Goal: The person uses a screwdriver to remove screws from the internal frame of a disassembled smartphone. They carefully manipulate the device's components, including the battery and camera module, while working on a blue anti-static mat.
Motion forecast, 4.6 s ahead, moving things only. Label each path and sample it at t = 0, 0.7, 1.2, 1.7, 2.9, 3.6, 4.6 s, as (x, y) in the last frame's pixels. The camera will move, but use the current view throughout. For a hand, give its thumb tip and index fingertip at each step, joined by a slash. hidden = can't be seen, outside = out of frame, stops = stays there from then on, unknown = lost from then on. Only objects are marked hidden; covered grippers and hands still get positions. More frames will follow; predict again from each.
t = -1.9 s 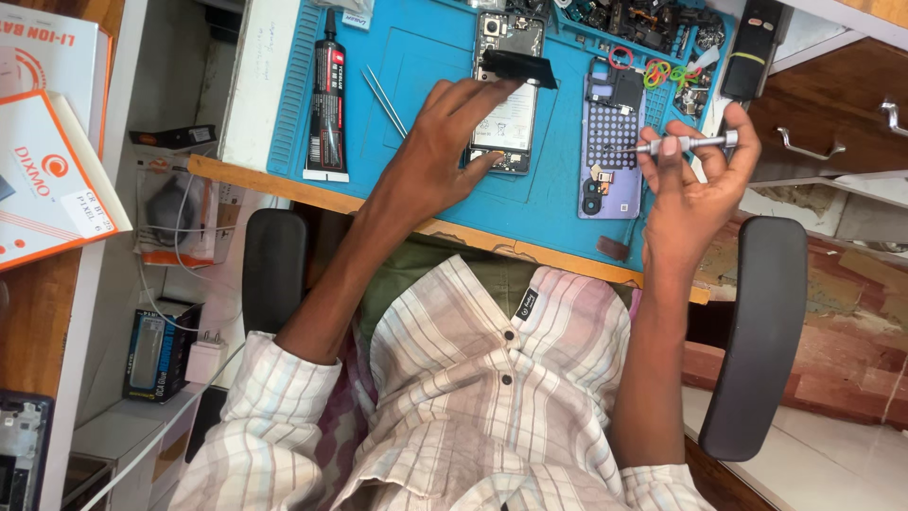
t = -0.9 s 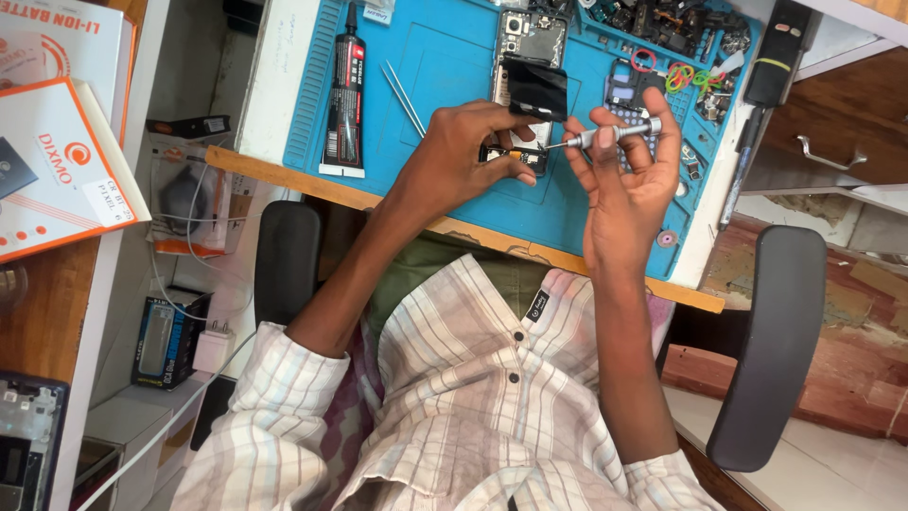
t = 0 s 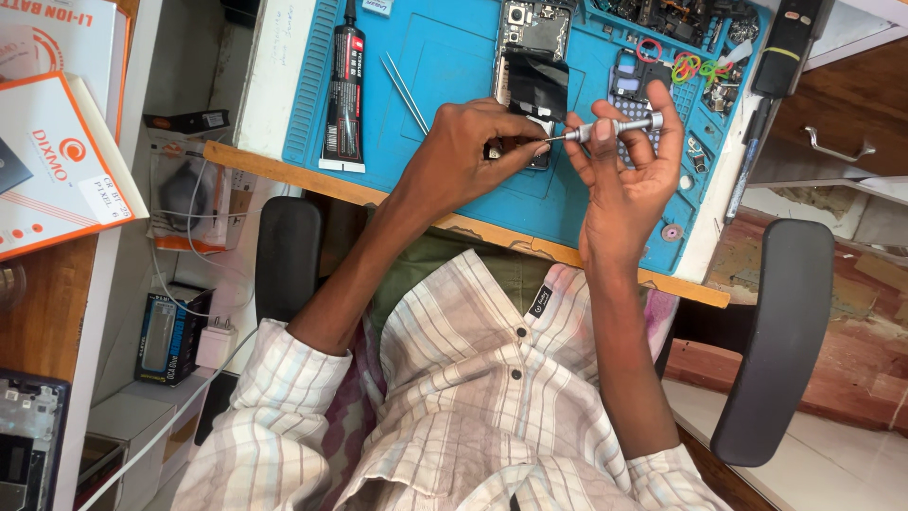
left hand: (541, 150)/(544, 131) (543, 152)/(545, 132) (542, 152)/(545, 134) (523, 172)/(530, 155) stops
right hand: (602, 127)/(654, 88) (609, 128)/(664, 87) (612, 128)/(668, 89) (611, 127)/(684, 88) (606, 141)/(655, 96) (603, 139)/(655, 97) (592, 132)/(667, 92)

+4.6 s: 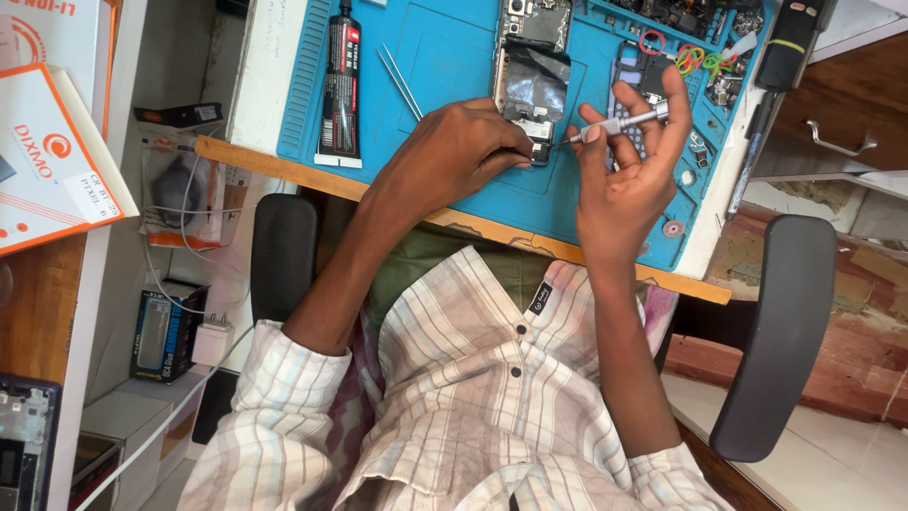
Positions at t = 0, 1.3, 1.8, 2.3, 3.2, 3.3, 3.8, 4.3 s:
silver precision screwdriver: (619, 125) (575, 136) (566, 138) (577, 133) hidden hidden hidden (747, 86)
black plastic motherboard cover: (643, 70) (643, 70) (643, 70) (643, 70) (647, 69) (646, 72) (687, 43) (697, 45)
right hand: (592, 124)/(669, 83) (554, 149)/(594, 94) (562, 154)/(570, 98) (549, 149)/(598, 94) (645, 98)/(672, 43) (650, 96)/(673, 51) (708, 55)/(704, 42) (718, 58)/(721, 52)

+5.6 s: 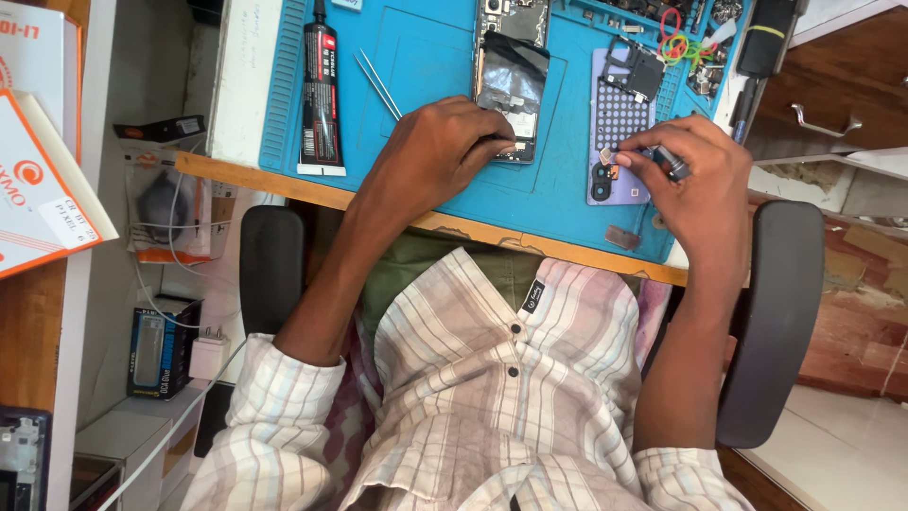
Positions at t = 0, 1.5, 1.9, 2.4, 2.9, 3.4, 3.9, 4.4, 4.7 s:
silver precision screwdriver: (668, 160) (600, 124) (597, 117) (601, 116) (596, 118) (592, 128) (559, 119) (550, 119) (509, 144)
phone's black film flap: (512, 77) (507, 67) (512, 67) (512, 72) (512, 72) (501, 55) stops
left hand: (507, 145)/(506, 134) (498, 115)/(518, 120) (495, 111)/(522, 119) (508, 126)/(524, 124) (512, 129)/(523, 124) (495, 112)/(508, 102) (489, 108)/(501, 101) stops
right hand: (622, 156)/(633, 140) (594, 116)/(635, 71) (583, 119)/(655, 74) (589, 119)/(662, 74) (582, 120)/(650, 75) (583, 128)/(649, 85) (540, 120)/(599, 73) (530, 124)/(585, 74) (527, 152)/(503, 113)

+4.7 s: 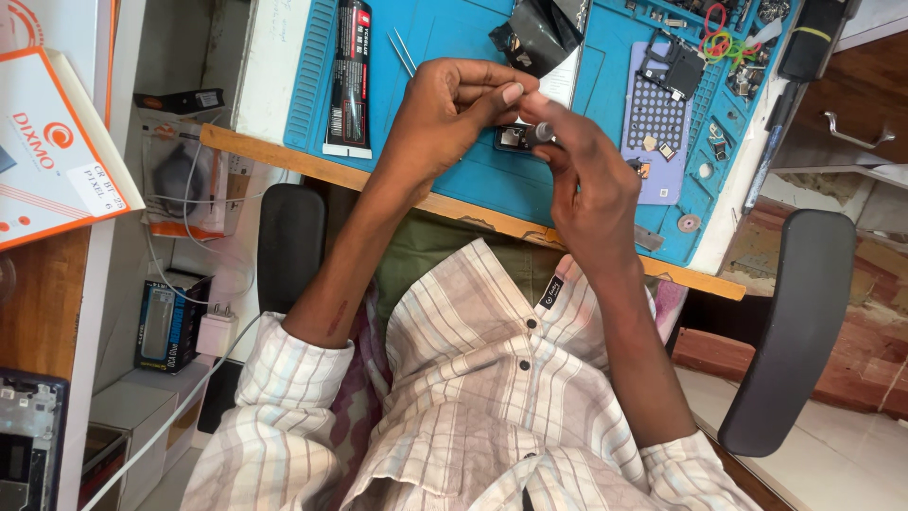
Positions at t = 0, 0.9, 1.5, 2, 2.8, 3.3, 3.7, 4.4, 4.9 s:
silver precision screwdriver: (543, 132) (542, 135) (621, 96) (618, 92) (618, 112) (609, 115) (607, 115) (568, 134) (558, 133)
left hand: (519, 87)/(533, 83) (522, 87)/(534, 86) (528, 94)/(547, 96) (532, 100)/(551, 100) (526, 90)/(540, 88) stops
right hand: (559, 142)/(543, 98) (556, 142)/(529, 106) (597, 106)/(693, 56) (592, 101)/(688, 44) (591, 114)/(675, 68) (585, 119)/(656, 72) (585, 123)/(652, 73) (563, 147)/(580, 99) (561, 139)/(566, 95)

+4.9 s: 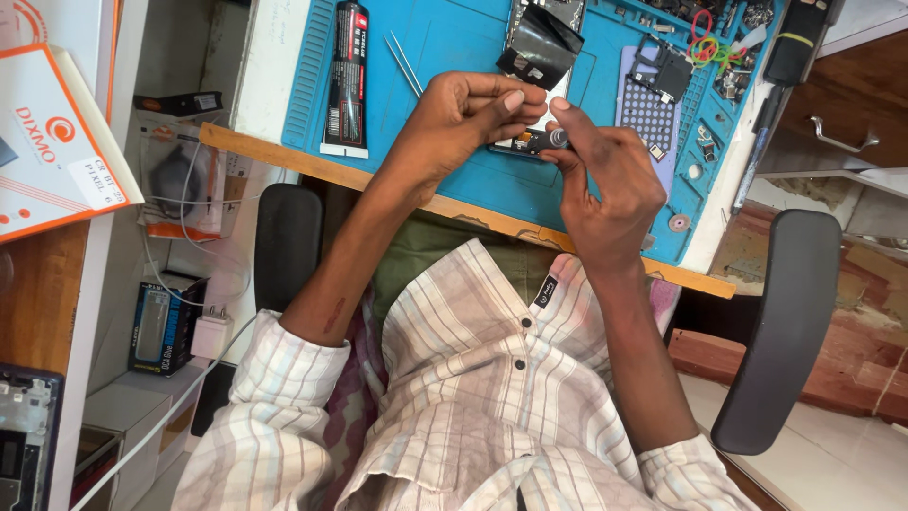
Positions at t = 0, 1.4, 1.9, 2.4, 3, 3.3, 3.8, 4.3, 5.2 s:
silver precision screwdriver: (556, 138) (627, 101) (631, 111) (631, 115) (626, 130) (626, 130) (623, 130) (626, 131) (576, 148)
phone's black film flap: (541, 47) (550, 55) (549, 67) stops
left hand: (521, 93)/(538, 94) (531, 96)/(551, 104) (545, 133)/(548, 120) (544, 129)/(545, 124) (535, 106)/(542, 101) (532, 104)/(538, 91) stops
right hand: (559, 144)/(565, 101) (601, 108)/(706, 58) (610, 118)/(705, 73) (612, 119)/(704, 74) (600, 131)/(677, 89) (599, 132)/(673, 89) (597, 132)/(671, 88) (601, 132)/(678, 90) (577, 163)/(592, 114)

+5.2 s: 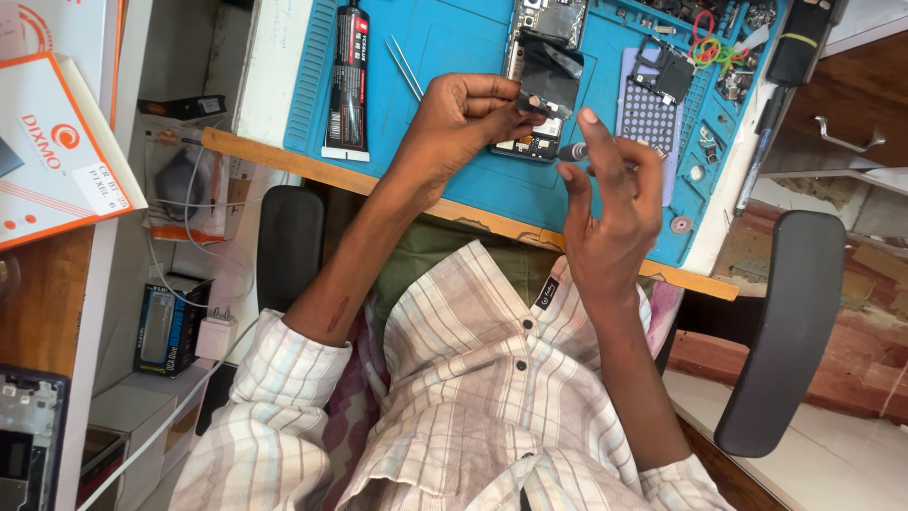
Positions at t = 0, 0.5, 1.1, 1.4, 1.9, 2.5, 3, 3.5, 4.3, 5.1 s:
silver precision screwdriver: (573, 152) (583, 142) (585, 144) (579, 145) (570, 143) (613, 139) (620, 111) (625, 116) (610, 120) (604, 121)
left hand: (525, 106)/(534, 99) (528, 107)/(531, 107) (534, 108)/(535, 112) (534, 108)/(534, 112) (528, 111)/(532, 109) (531, 119)/(532, 115) (537, 134)/(536, 130) (533, 126)/(536, 123) (530, 101)/(539, 100) (529, 102)/(538, 104)
right hand: (575, 166)/(589, 118) (575, 156)/(608, 102) (581, 159)/(603, 105) (578, 158)/(596, 106) (574, 158)/(584, 101) (590, 147)/(665, 95) (595, 122)/(695, 70) (599, 130)/(693, 78) (581, 135)/(661, 77) (571, 135)/(654, 81)

